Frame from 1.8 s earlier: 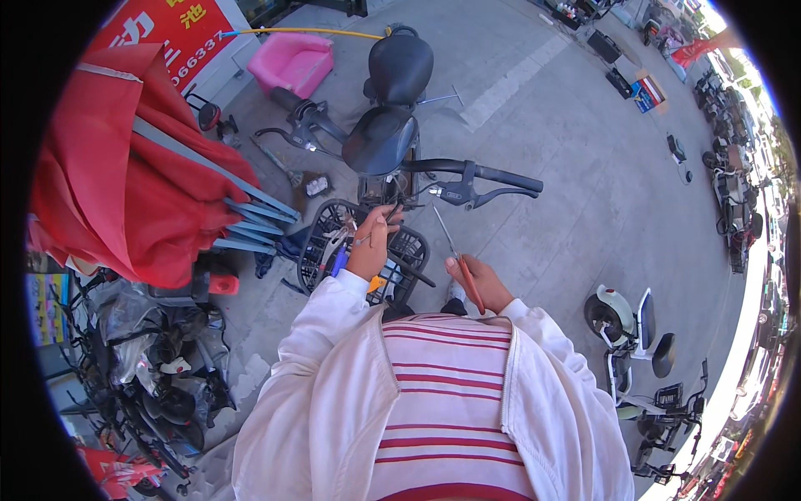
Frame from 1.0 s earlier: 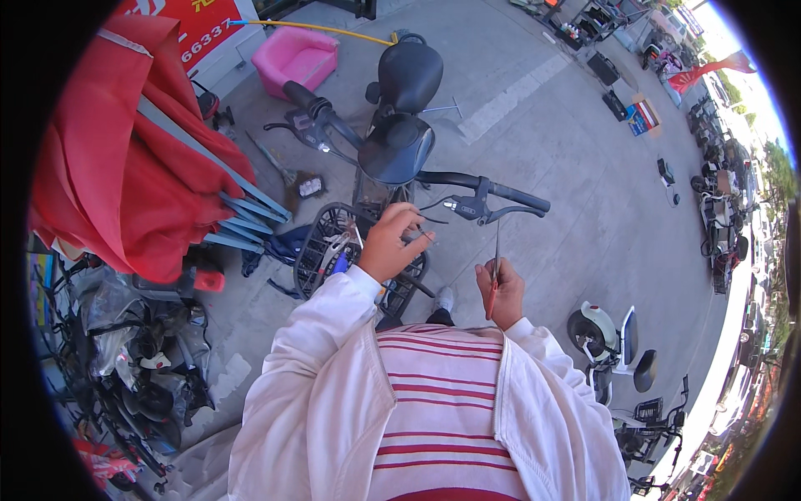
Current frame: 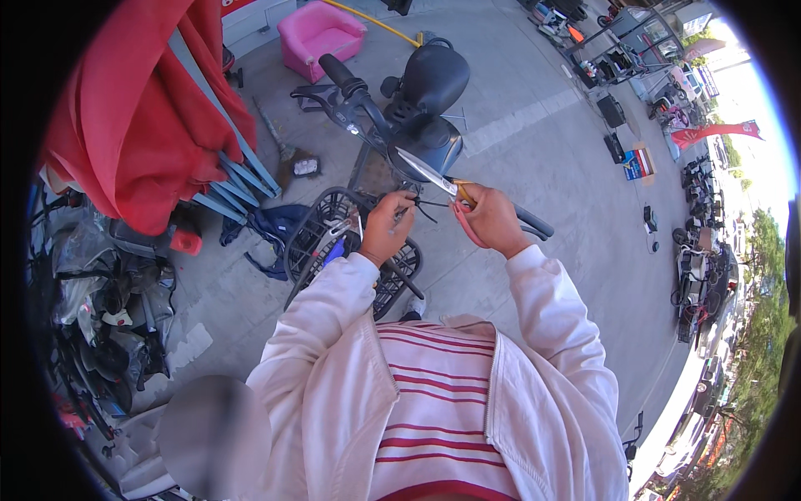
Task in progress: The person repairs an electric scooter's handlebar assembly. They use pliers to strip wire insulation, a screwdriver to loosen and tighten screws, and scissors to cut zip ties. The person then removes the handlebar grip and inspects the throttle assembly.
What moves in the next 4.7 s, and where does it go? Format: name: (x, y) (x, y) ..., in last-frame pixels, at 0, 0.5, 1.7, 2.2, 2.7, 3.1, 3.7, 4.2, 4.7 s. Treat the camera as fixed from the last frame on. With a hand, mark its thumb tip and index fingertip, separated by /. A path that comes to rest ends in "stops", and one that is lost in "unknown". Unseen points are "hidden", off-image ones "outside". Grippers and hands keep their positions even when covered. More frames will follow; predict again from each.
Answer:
red and yellow handled scissors: (451, 189) (458, 275) (431, 248) (431, 249) (432, 250) (434, 251) (455, 267) (561, 279) (566, 227)
black electric scooter with basket: (407, 153) (407, 153) (407, 153) (407, 153) (407, 153) (407, 153) (407, 153) (422, 162) (430, 161)
left hand: (411, 210)/(410, 203) (402, 209)/(413, 204) (403, 217)/(414, 209) (402, 218)/(414, 210) (403, 217)/(413, 211) (406, 217)/(415, 210) (411, 209)/(417, 201) (463, 205)/(478, 208) (448, 200)/(468, 208)
right hand: (454, 205)/(461, 203) (439, 281)/(455, 288) (413, 248)/(425, 263) (414, 249)/(427, 261) (417, 251)/(428, 261) (423, 253)/(435, 260) (437, 272)/(454, 275) (537, 272)/(540, 276) (536, 225)/(531, 224)

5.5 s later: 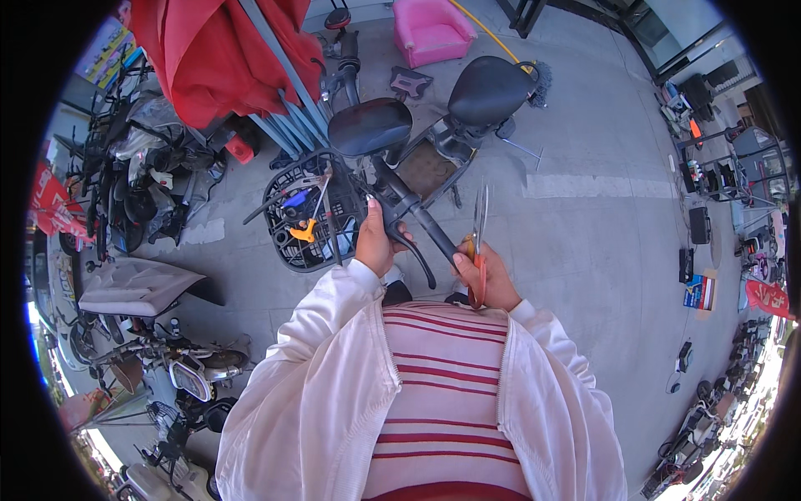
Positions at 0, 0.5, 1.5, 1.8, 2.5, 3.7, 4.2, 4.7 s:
red and yellow handled scissors: (478, 245) (504, 198) (493, 83) stops
orange T-handle hex key: (308, 225) (308, 225) (298, 208) (289, 209) (447, 200) (469, 149) (468, 149) (475, 143)
black brake lever with wire: (390, 219) (368, 222) (367, 233) (367, 233) (367, 233) (365, 229) stops
left hand: (371, 200)/(396, 214) (355, 197)/(368, 208) (315, 223)/(307, 217) (311, 213)/(309, 208) (424, 233)/(430, 222) (359, 204)/(366, 213) (354, 204)/(368, 211) (350, 204)/(370, 208)
right hand: (456, 258)/(457, 258) (498, 214)/(508, 208) (498, 100)/(501, 90) (481, 180)/(479, 169) (440, 205)/(418, 214) (453, 130)/(449, 155) (479, 148)/(451, 134) (485, 141)/(463, 163)

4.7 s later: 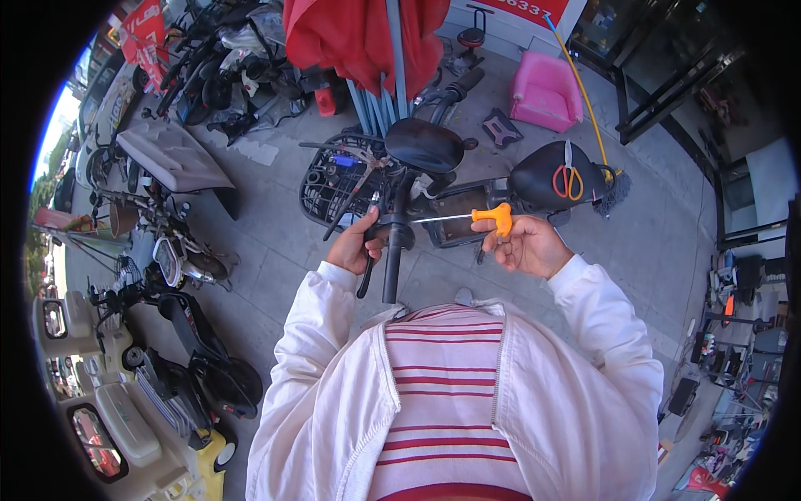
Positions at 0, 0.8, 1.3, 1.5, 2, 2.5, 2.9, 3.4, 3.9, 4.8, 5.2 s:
orange T-handle hex key: (483, 215) (488, 219) (488, 218) (502, 216) (518, 229) (364, 252) (326, 210) stops
black brake lever with wire: (373, 232) (372, 232) (373, 232) (374, 234) (364, 230) (376, 230) (376, 230) (379, 229) (381, 227) (382, 251) (391, 262)
black electric scooter with basket: (425, 173) (425, 173) (425, 173) (425, 173) (425, 173) (425, 173) (425, 173) (419, 173) (422, 173) (422, 188) (424, 192)
left hand: (371, 206)/(386, 218) (377, 209)/(385, 222) (379, 210)/(380, 221) (378, 211)/(378, 222) (351, 215)/(375, 227) (361, 240)/(368, 242) (342, 179)/(333, 174) (382, 203)/(388, 213) (379, 202)/(388, 219) (377, 227)/(385, 243) (384, 243)/(397, 257)
right hand: (509, 217)/(479, 226) (512, 208)/(513, 184) (498, 247)/(499, 248) (503, 249)/(509, 249) (521, 230)/(518, 225) (417, 265)/(417, 266) (438, 249)/(428, 259) (388, 210)/(388, 227) (391, 214)/(387, 229) (394, 240)/(388, 258) (398, 252)/(413, 270)

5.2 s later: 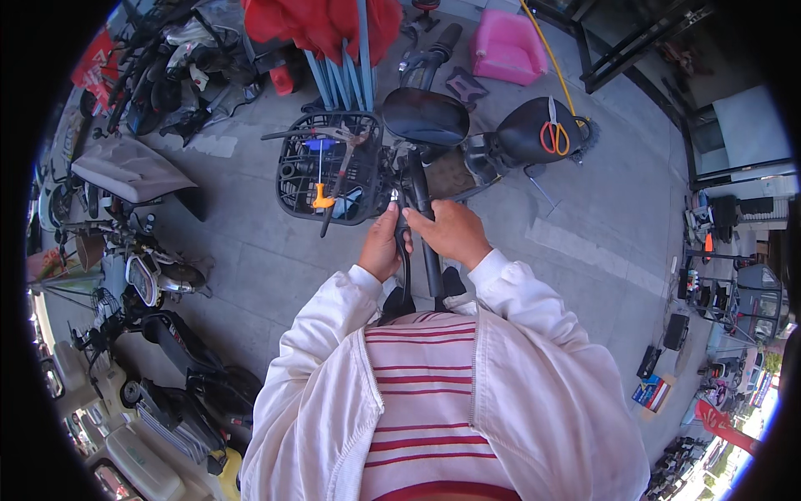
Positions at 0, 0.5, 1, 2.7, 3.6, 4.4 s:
black brake lever with wire: (400, 223) (413, 238) (426, 250) (426, 245) (430, 244) (435, 248)
black electric scooter with basket: (428, 144) (434, 155) (445, 165) (446, 150) stops
left hand: (390, 204)/(406, 217) (406, 225)/(418, 234) (417, 234)/(428, 245) (476, 216)/(447, 209) (479, 215)/(454, 212) (480, 216)/(455, 213)
right hand: (410, 210)/(426, 228) (426, 228)/(429, 247) (442, 238)/(443, 255) (450, 248)/(437, 237) (438, 244)/(439, 238) (445, 252)/(446, 244)

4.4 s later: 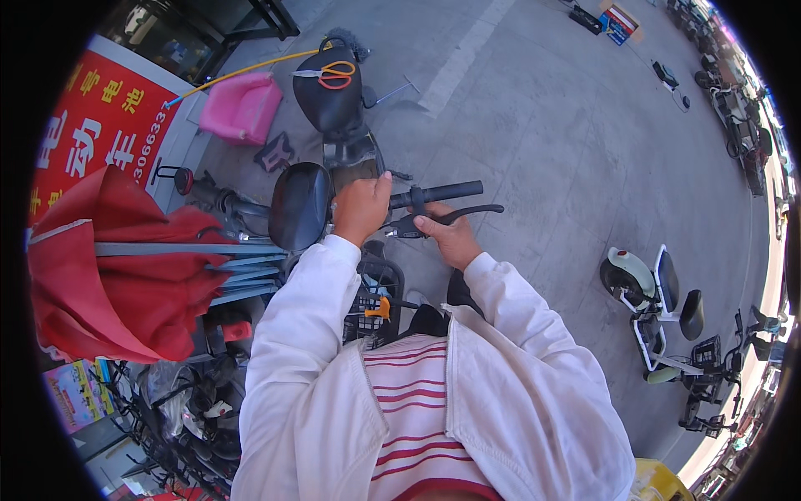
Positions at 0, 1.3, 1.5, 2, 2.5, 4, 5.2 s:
black brake lever with wire: (413, 225) (418, 231) (417, 232) (411, 240) (398, 228) hidden (568, 185)
black electric scooter with basket: (320, 198) (327, 195) (328, 198) (332, 186) (338, 186) (333, 204) (332, 196)
left hand: (387, 175)/(381, 198) (391, 180)/(384, 202) (381, 186)/(377, 208) (378, 192)/(371, 216) (377, 191)/(372, 216) (386, 185)/(379, 212) (363, 181)/(358, 203)
right hand: (417, 217)/(411, 213) (417, 223)/(419, 202) (409, 233)/(414, 222) (397, 230)/(416, 236) (410, 228)/(415, 212) (451, 209)/(459, 193) (587, 176)/(579, 191)

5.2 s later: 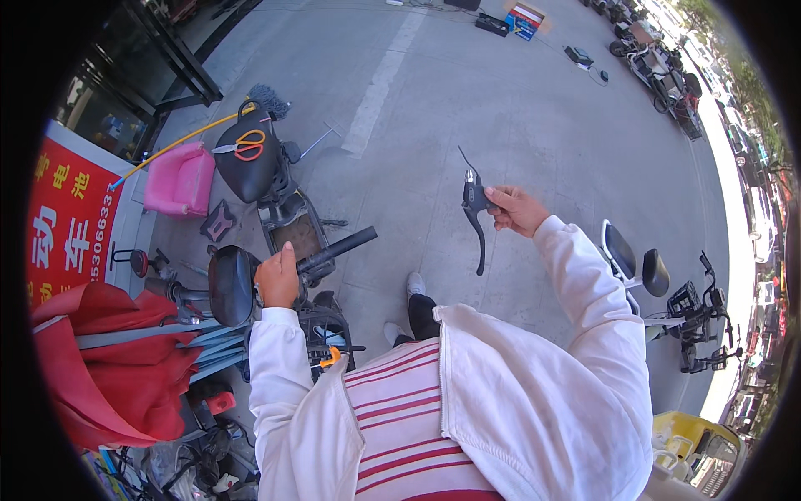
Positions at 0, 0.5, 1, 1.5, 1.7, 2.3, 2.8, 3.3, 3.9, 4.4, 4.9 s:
black brake lever with wire: (473, 200) (522, 237) (607, 239) (620, 227) (619, 220) (643, 161) (662, 143) (685, 158) (716, 178) (724, 205) (733, 232)
black electric scooter with basket: (267, 261) (278, 264) (363, 246) (363, 246) (363, 246) hidden hidden hidden hidden hidden hidden
left hand: (287, 244)/(289, 264) (288, 240)/(291, 246) (311, 225)/(293, 217) (601, 234)/(603, 218) (604, 219)/(603, 210) (637, 151)/(635, 157) (659, 135)/(657, 139) (683, 150)/(681, 154) (715, 170)/(714, 175) (724, 199)/(721, 203) (733, 229)/(731, 231)
right hand: (489, 187)/(486, 202) (544, 235)/(529, 243) (616, 250)/(605, 249) (629, 240)/(619, 237) (623, 222)/(614, 224) (642, 157)/(635, 159) (663, 141)/(658, 143) (686, 154)/(684, 158) (715, 177)/(713, 179) (725, 206)/(721, 206) (734, 232)/(733, 235)

